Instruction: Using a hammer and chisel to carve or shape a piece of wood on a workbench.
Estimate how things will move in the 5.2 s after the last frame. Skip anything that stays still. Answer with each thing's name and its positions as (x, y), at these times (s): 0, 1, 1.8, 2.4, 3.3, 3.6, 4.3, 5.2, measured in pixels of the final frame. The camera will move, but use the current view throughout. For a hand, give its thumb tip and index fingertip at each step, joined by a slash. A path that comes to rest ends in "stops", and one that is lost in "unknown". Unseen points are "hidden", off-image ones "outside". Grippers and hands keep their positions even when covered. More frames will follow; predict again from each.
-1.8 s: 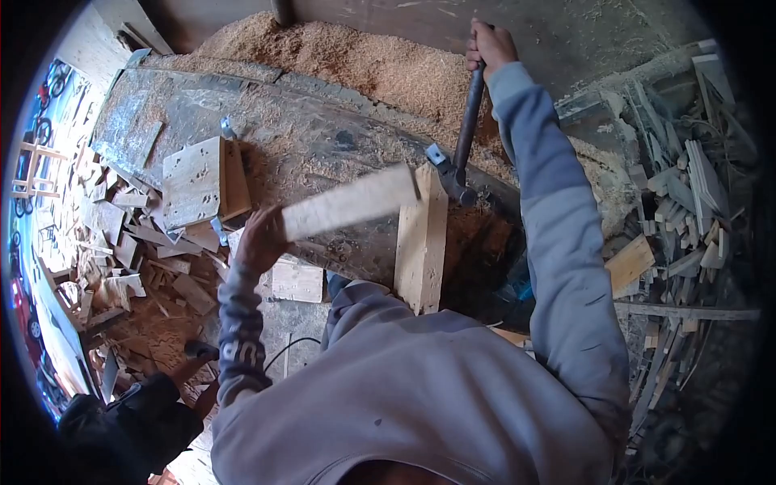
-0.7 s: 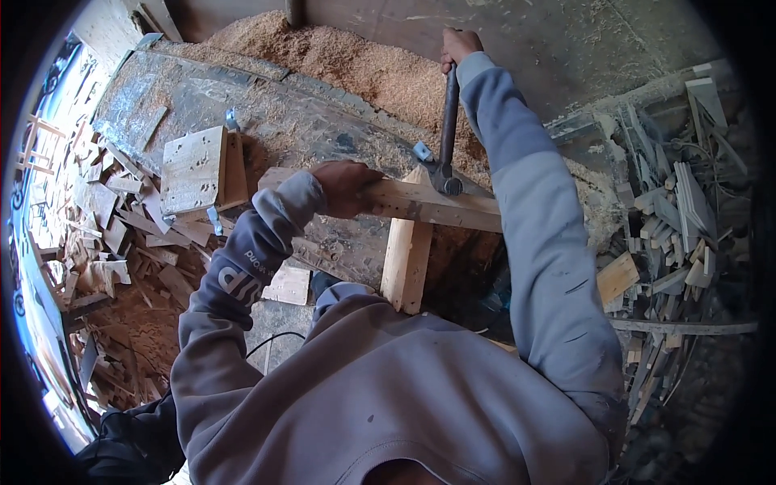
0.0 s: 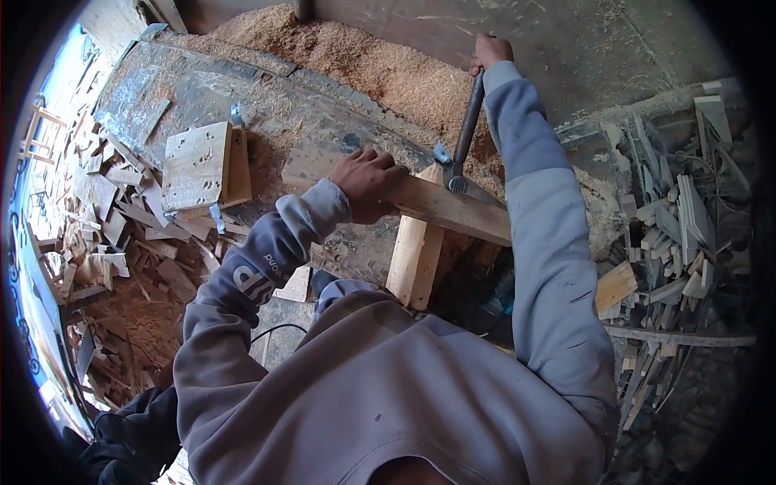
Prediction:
long wooden plank: (403, 194) (309, 141) (299, 156) stops
claw hammer with long metal handle: (469, 121) (479, 142) (491, 142) (496, 146) hidden hidden (506, 264) (435, 348)
square wooden block with nail holes: (416, 249) (416, 249) (419, 242) (413, 247) hidden hidden (432, 272) (395, 245)
small metal bracket: (441, 154) (441, 154) (441, 154) (441, 154) hidden hidden (443, 195) (382, 277)
left hand: (394, 207)/(404, 172) (298, 180)/(282, 167) (443, 163)/(445, 153) (436, 160)/(437, 159) (411, 210)/(416, 210) (423, 191)/(428, 189) (445, 195)/(442, 173) (401, 287)/(400, 271)
right hand: (482, 38)/(479, 48) (504, 36)/(508, 49) (543, 56)/(529, 68) (541, 58)/(523, 74) (524, 49)/(507, 63) (538, 125)/(515, 143) (583, 296)/(549, 304) (424, 250)/(433, 256)

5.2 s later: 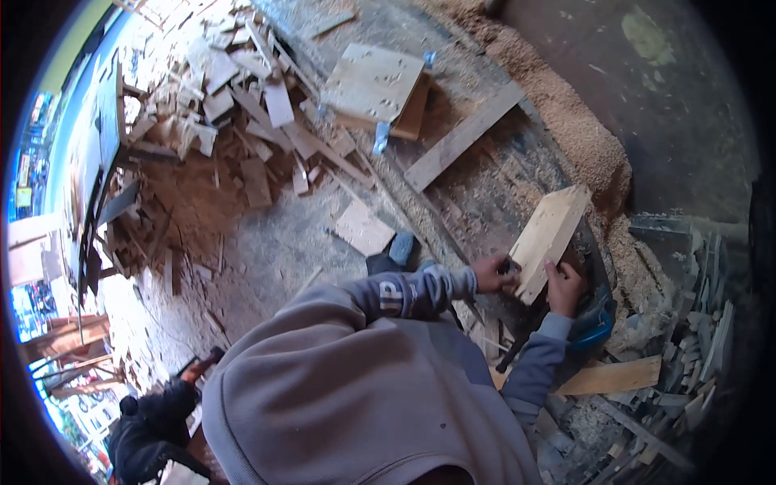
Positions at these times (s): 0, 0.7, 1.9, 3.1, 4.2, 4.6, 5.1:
claw hammer with long metal handle: (515, 348) (500, 316) (485, 390) (466, 391) (454, 335) (459, 307) (471, 296)
square wooden block with nail holes: (547, 240) (505, 227) (374, 226) stops
square wooden block with two metal brackets: (372, 82) (372, 82) (372, 82) (372, 82) (372, 82) (369, 82) (396, 49)
small metal bracket: (507, 264) (449, 252) hidden hidden hidden hidden hidden
left hand: (516, 281)/(516, 267) (468, 264)/(449, 253) (333, 318)/(336, 320) outside/(545, 474) (344, 129)/(345, 134) (362, 90)/(359, 108) (398, 66)/(373, 71)
right hand: (550, 258)/(551, 267) (553, 269)/(532, 276) (501, 365)/(485, 371) (470, 398)/(458, 394) (469, 345)/(469, 355) (475, 309)/(467, 318) (509, 304)/(495, 311)

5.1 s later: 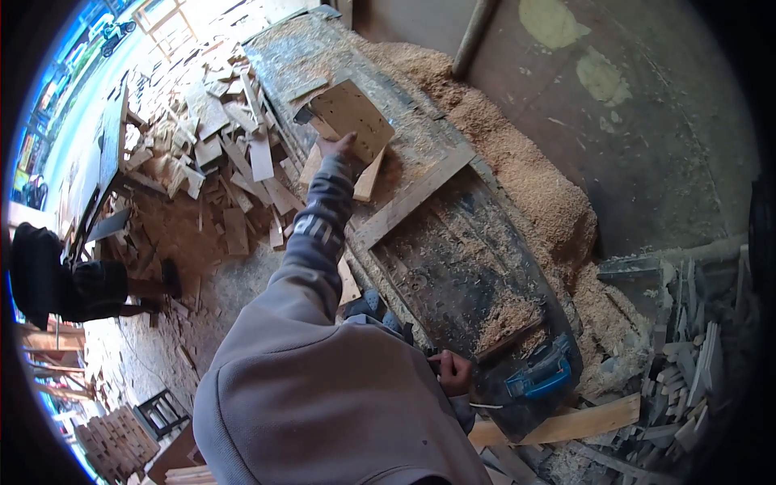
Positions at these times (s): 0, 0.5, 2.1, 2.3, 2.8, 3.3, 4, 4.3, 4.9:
claw hammer with long metal handle: (410, 344) (473, 368) (481, 372) (542, 368) (550, 330) (556, 329) (554, 312) (555, 297) (555, 299)
square wooden block with two metal brackets: (352, 119) (492, 263) (472, 284) (474, 294) (479, 317) (479, 321) (478, 310) stops
left hand: (354, 134)/(334, 138) (463, 273)/(485, 274) (470, 279)/(471, 262) (464, 296)/(467, 271) (493, 324)/(488, 297) (519, 288)/(530, 295) (516, 272)/(522, 267) (522, 275)/(524, 281) (517, 276)/(522, 277)
right hand: (447, 352)/(434, 358) (515, 382)/(506, 382) (518, 370)/(507, 378) (585, 357)/(568, 372) (608, 279)/(599, 299) (605, 275)/(595, 299) (624, 263)/(612, 277) (617, 244)/(608, 259) (607, 241)/(604, 253)

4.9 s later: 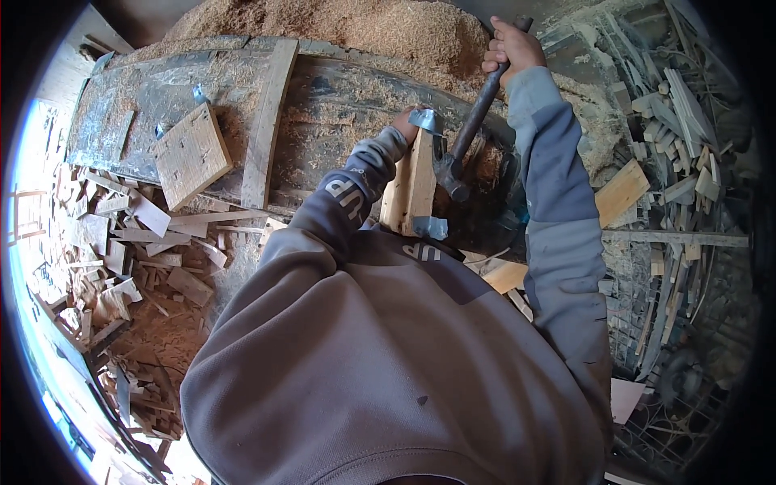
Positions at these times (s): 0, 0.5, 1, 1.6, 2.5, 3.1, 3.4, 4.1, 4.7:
claw hammer with long metal handle: (478, 113) (476, 97) (468, 140) (457, 91) (453, 107) (456, 110) (456, 106) (434, 98) (432, 108)
left hand: (425, 117)/(433, 114) (428, 119)/(432, 113) (421, 119)/(422, 115) (406, 109)/(411, 102) (412, 112)/(414, 108) (413, 116)/(415, 110) (412, 116)/(414, 111) (391, 64)/(409, 62) (435, 54)/(452, 69)
right hand: (494, 20)/(498, 34) outside/(494, 18) (507, 40)/(508, 74) outside/(478, 9) (433, 5)/(452, 21) (473, 7)/(476, 22) outside/(464, 16) outside/(426, 16) (491, 109)/(496, 117)

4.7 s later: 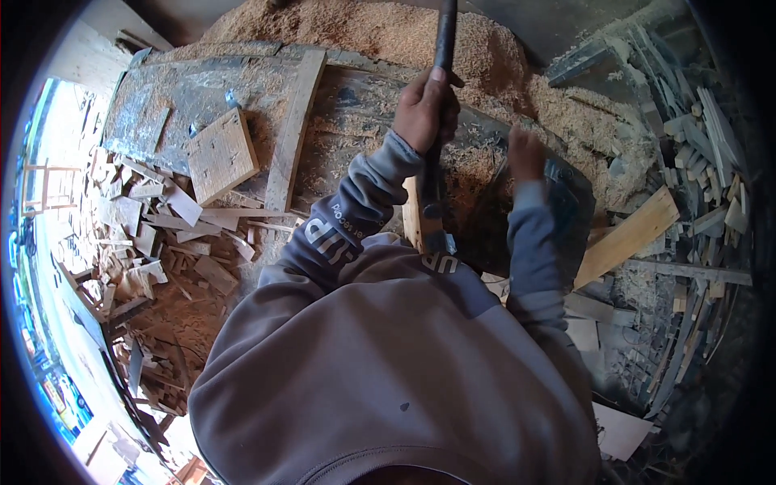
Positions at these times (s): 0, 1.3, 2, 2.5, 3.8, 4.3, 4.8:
claw hammer with long metal handle: (436, 127) (427, 85) (427, 71) (367, 81) (431, 73) (429, 75) (443, 107)
square wooden block with two metal brackets: (415, 212) (415, 212) (415, 212) (415, 212) (420, 166) (425, 185) (426, 202)
claw hammer with wooden handle: hidden (491, 211) (652, 312) (490, 182) (482, 203) stops
left hand: (439, 71)/(459, 86) (421, 25)/(436, 52) (424, 15)/(438, 44) (340, 27)/(373, 48) (424, 11)/(435, 43) (403, 29)/(427, 56) (411, 60)/(432, 88)
right hand: (511, 126)/(517, 134) (492, 246)/(498, 239) (594, 293)/(593, 272) (488, 211)/(500, 208) (402, 204)/(425, 165) (401, 229)/(431, 184) (432, 259)/(431, 216)

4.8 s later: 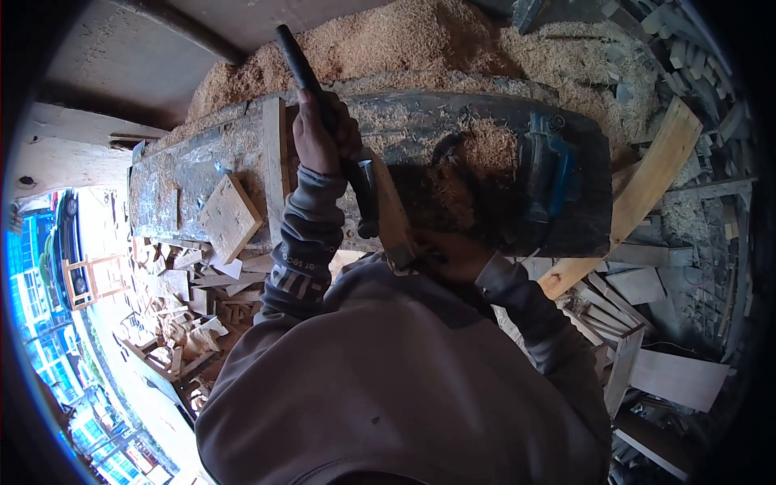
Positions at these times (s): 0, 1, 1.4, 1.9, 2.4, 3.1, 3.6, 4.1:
claw hammer with long metal handle: (332, 127) (319, 142) (315, 138) (292, 156) stops
square wooden block with two metal brackets: (389, 212) (386, 216) (386, 216) (395, 190) (406, 182) (409, 184) (401, 184) (412, 182)
claw hammer with wooden handle: (469, 182) (471, 174) (458, 169) (489, 210) (527, 267) (457, 235) (452, 225) (460, 216)
left hand: (299, 94)/(338, 105) (325, 88)/(340, 92) (372, 130)/(380, 117) (353, 110)/(377, 106) (379, 121)/(382, 113) (381, 115)/(386, 109) (376, 117)/(380, 113) (385, 111)/(390, 105)
right hand: (424, 263)/(414, 220) (480, 196)/(489, 194) (472, 208)/(478, 206) (487, 254)/(492, 251) (475, 286)/(482, 273) (472, 285)/(486, 270) (470, 282)/(483, 267) (468, 262)/(482, 249)

